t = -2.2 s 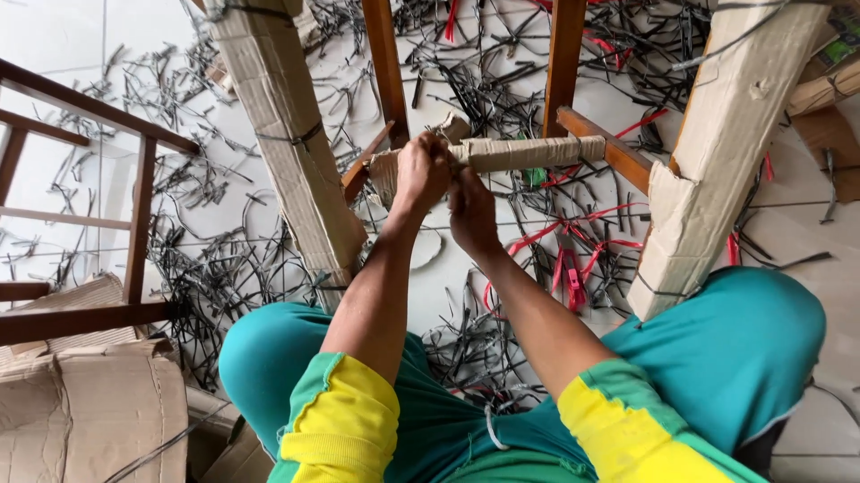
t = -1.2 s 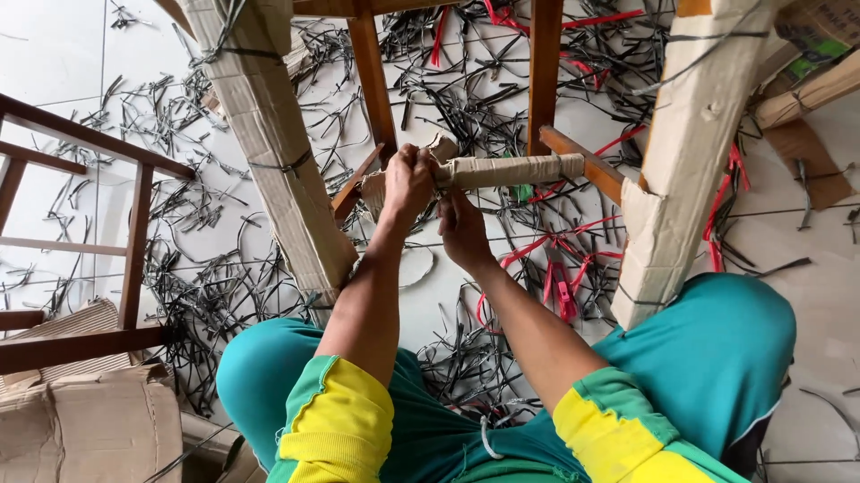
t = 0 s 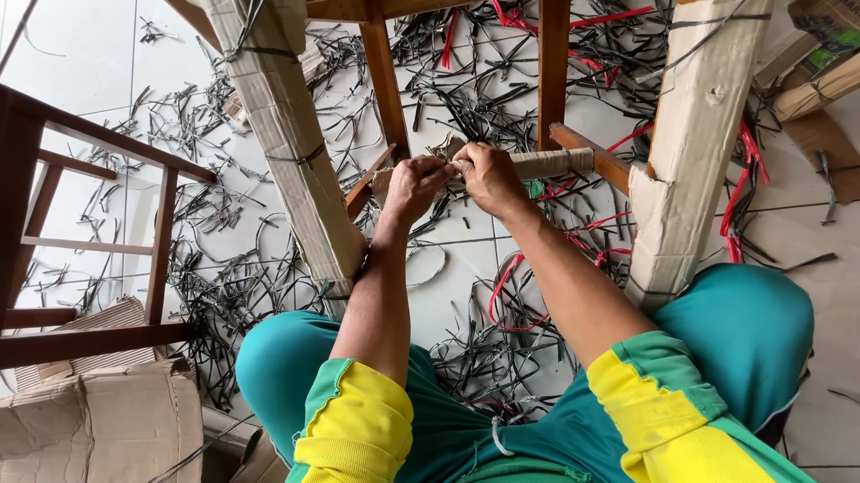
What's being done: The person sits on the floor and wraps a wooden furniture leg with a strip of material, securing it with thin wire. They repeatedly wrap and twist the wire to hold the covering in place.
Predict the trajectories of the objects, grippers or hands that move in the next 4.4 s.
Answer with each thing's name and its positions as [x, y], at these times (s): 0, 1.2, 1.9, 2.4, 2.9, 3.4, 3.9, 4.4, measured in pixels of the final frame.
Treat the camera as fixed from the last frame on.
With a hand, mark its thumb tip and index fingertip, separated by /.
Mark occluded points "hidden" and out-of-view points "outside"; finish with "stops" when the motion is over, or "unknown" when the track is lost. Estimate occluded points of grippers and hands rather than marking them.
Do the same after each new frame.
short black binding strip: [454, 165] [441, 167] [451, 173] [443, 169] [444, 166] [434, 171] [437, 174] [438, 177]
narrow corrugated cardboard wrap: [521, 165] [521, 165] [521, 165] [521, 165] [521, 165] [521, 165] [521, 165] [486, 174]
left hand: [454, 169]/[453, 169] [431, 165]/[430, 165] [445, 156]/[448, 160] [452, 169]/[447, 167] [451, 170]/[455, 175] [442, 172]/[425, 160] [436, 184]/[419, 156] [432, 185]/[432, 182]
right hand: [455, 162]/[453, 166] [455, 149]/[451, 159] [454, 188]/[445, 196] [447, 162]/[446, 171] [448, 162]/[444, 161] [446, 183]/[437, 167] [451, 182]/[442, 180] [441, 176]/[441, 180]

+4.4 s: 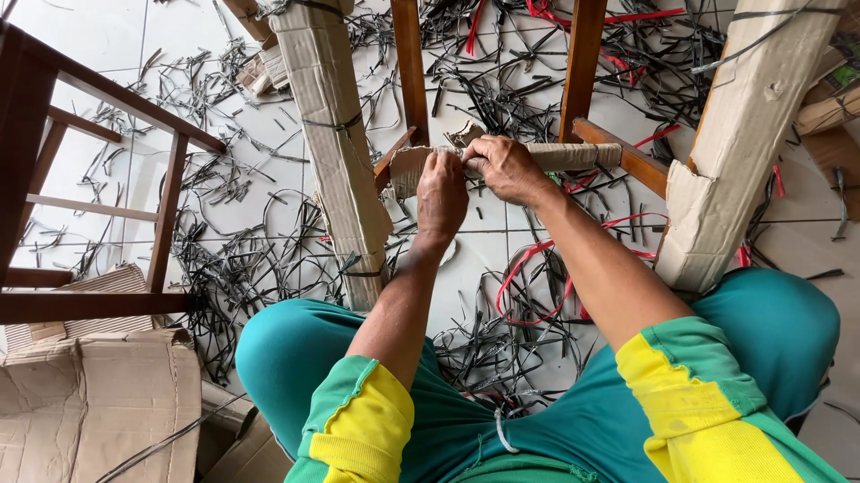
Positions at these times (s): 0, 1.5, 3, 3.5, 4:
short black binding strip: [464, 162] hidden hidden hidden [480, 155]
narrow corrugated cardboard wrap: [532, 157] [499, 153] [511, 159] [507, 154] [498, 152]
left hand: [457, 170]/[458, 167] [412, 145]/[418, 167] [423, 146]/[422, 165] [419, 147]/[425, 151] [417, 144]/[419, 151]
right hand: [467, 162]/[467, 165] [430, 169]/[420, 140] [463, 170]/[454, 162] [457, 145]/[457, 159] [456, 216]/[455, 209]

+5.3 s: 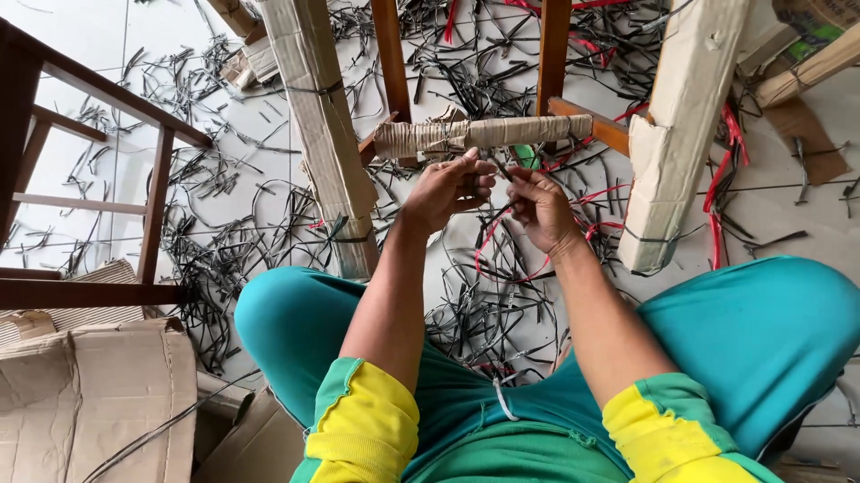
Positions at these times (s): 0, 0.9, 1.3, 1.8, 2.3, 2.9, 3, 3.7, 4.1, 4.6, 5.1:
black plastic tying strip: [492, 165] [450, 167] [466, 165] [492, 173] [502, 173] [511, 176] [511, 176] [501, 177] [503, 178] [507, 182] [489, 182]
left hand: [476, 148]/[492, 167] [444, 161]/[454, 168] [461, 162]/[468, 169] [488, 171]/[487, 172] [495, 179]/[493, 169] [508, 178]/[508, 178] [506, 178]/[507, 177] [500, 177]/[507, 174] [498, 175]/[503, 175] [503, 185]/[505, 189] [486, 176]/[494, 176]
right hand: [515, 180]/[511, 169] [508, 178]/[503, 192] [505, 180]/[496, 183] [495, 174]/[496, 166] [514, 165]/[517, 162] [520, 160]/[524, 158] [519, 161]/[523, 158] [517, 166]/[507, 157] [509, 172]/[511, 176] [517, 168]/[517, 173] [493, 180]/[502, 182]

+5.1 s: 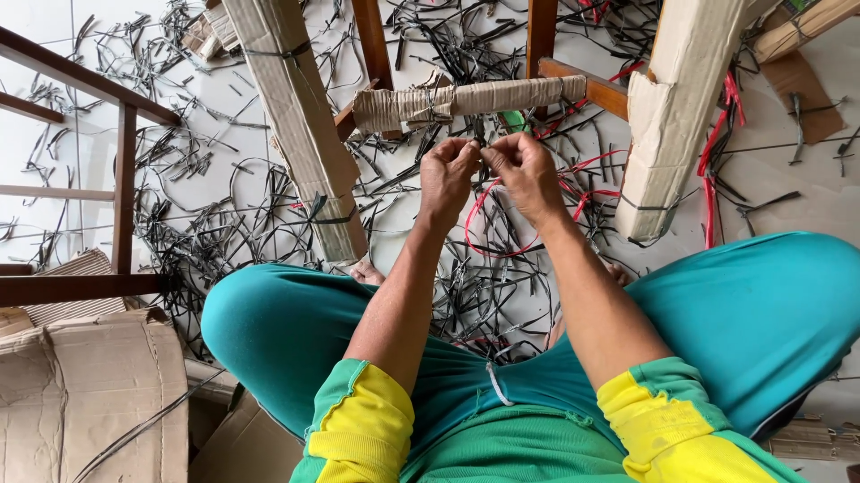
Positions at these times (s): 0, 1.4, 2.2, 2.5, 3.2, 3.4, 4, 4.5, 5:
black plastic tying strip: [480, 152] [489, 155] [499, 153] [486, 145] [481, 164] [472, 164] [459, 161] [474, 160] [501, 163]
left hand: [476, 145]/[485, 145] [489, 161]/[490, 162] [453, 159]/[452, 157] [428, 164]/[419, 170] [486, 134]/[484, 144] [466, 119]/[466, 131] [411, 98]/[420, 106] [441, 111]/[445, 113] [503, 160]/[509, 154]
right hand: [484, 149]/[493, 151] [486, 147]/[492, 154] [565, 120]/[561, 123] [553, 106]/[547, 110] [502, 143]/[492, 157] [469, 199]/[470, 198] [523, 234]/[512, 235] [546, 145]/[506, 154] [501, 139]/[506, 131]

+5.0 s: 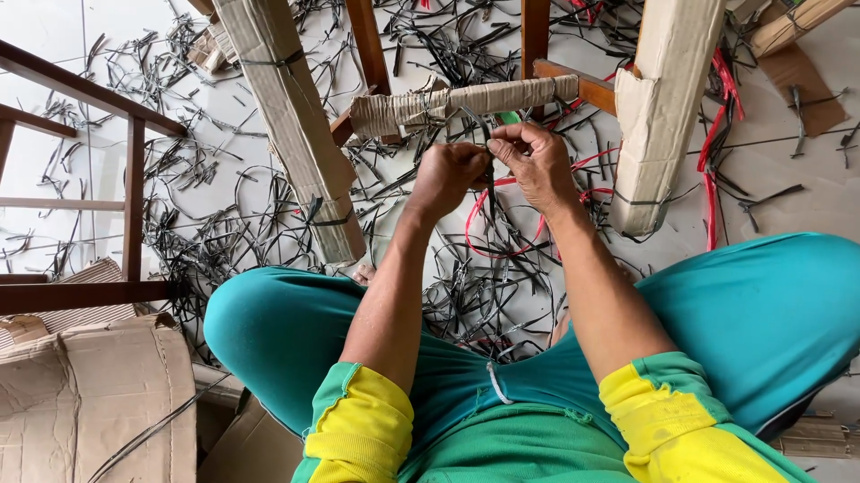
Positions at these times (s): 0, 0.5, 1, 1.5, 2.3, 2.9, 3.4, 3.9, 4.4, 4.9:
black plastic tying strip: [489, 164] [488, 154] [476, 151] [494, 155] [504, 163] [505, 166] [505, 165] [494, 164] [492, 163] [486, 171]
left hand: [492, 161]/[498, 154] [476, 127]/[486, 129] [481, 130]/[473, 148] [488, 137]/[490, 140] [514, 162]/[503, 171] [499, 150]/[501, 153] [499, 151]/[499, 154] [485, 149]/[489, 147] [481, 151]/[487, 151] [488, 144]/[486, 147]
right hand: [487, 140]/[492, 132] [487, 160]/[486, 165] [477, 160]/[479, 164] [489, 151]/[487, 166] [493, 133]/[491, 132] [496, 131]/[491, 133] [496, 132]/[493, 133] [492, 145]/[494, 147] [502, 143]/[496, 141] [489, 145]/[494, 148]

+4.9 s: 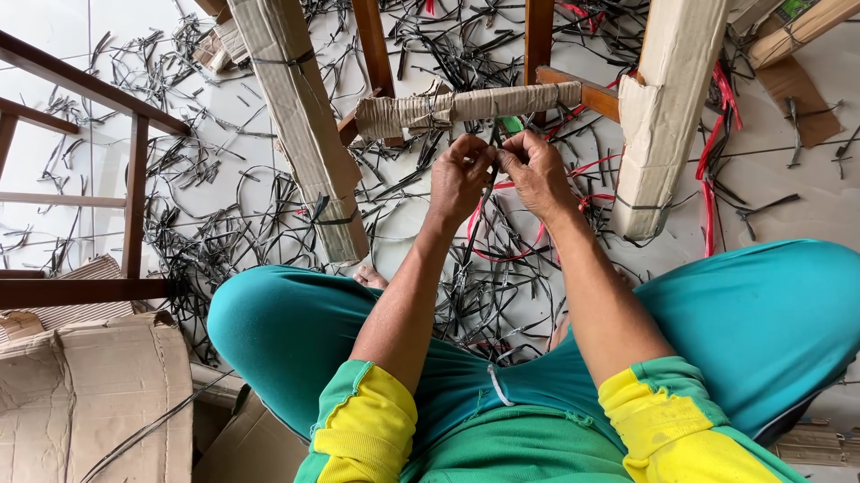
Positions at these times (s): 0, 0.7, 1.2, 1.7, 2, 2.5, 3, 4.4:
black plastic tying strip: [490, 174] [446, 140] [450, 144] [447, 153] [447, 131] [435, 144] [440, 146] hidden
left hand: [493, 148]/[490, 151] [377, 89]/[384, 99] [398, 86]/[408, 95] [399, 90]/[410, 95] [374, 83]/[381, 89] [338, 79]/[346, 87] [395, 80]/[405, 92] [369, 134]/[380, 133]
right hand: [494, 149]/[499, 152] [521, 237]/[516, 245] [462, 201]/[453, 210] [457, 234]/[443, 235] [478, 220]/[451, 227] [496, 211]/[487, 221] [534, 204]/[555, 175] [375, 97]/[387, 105]

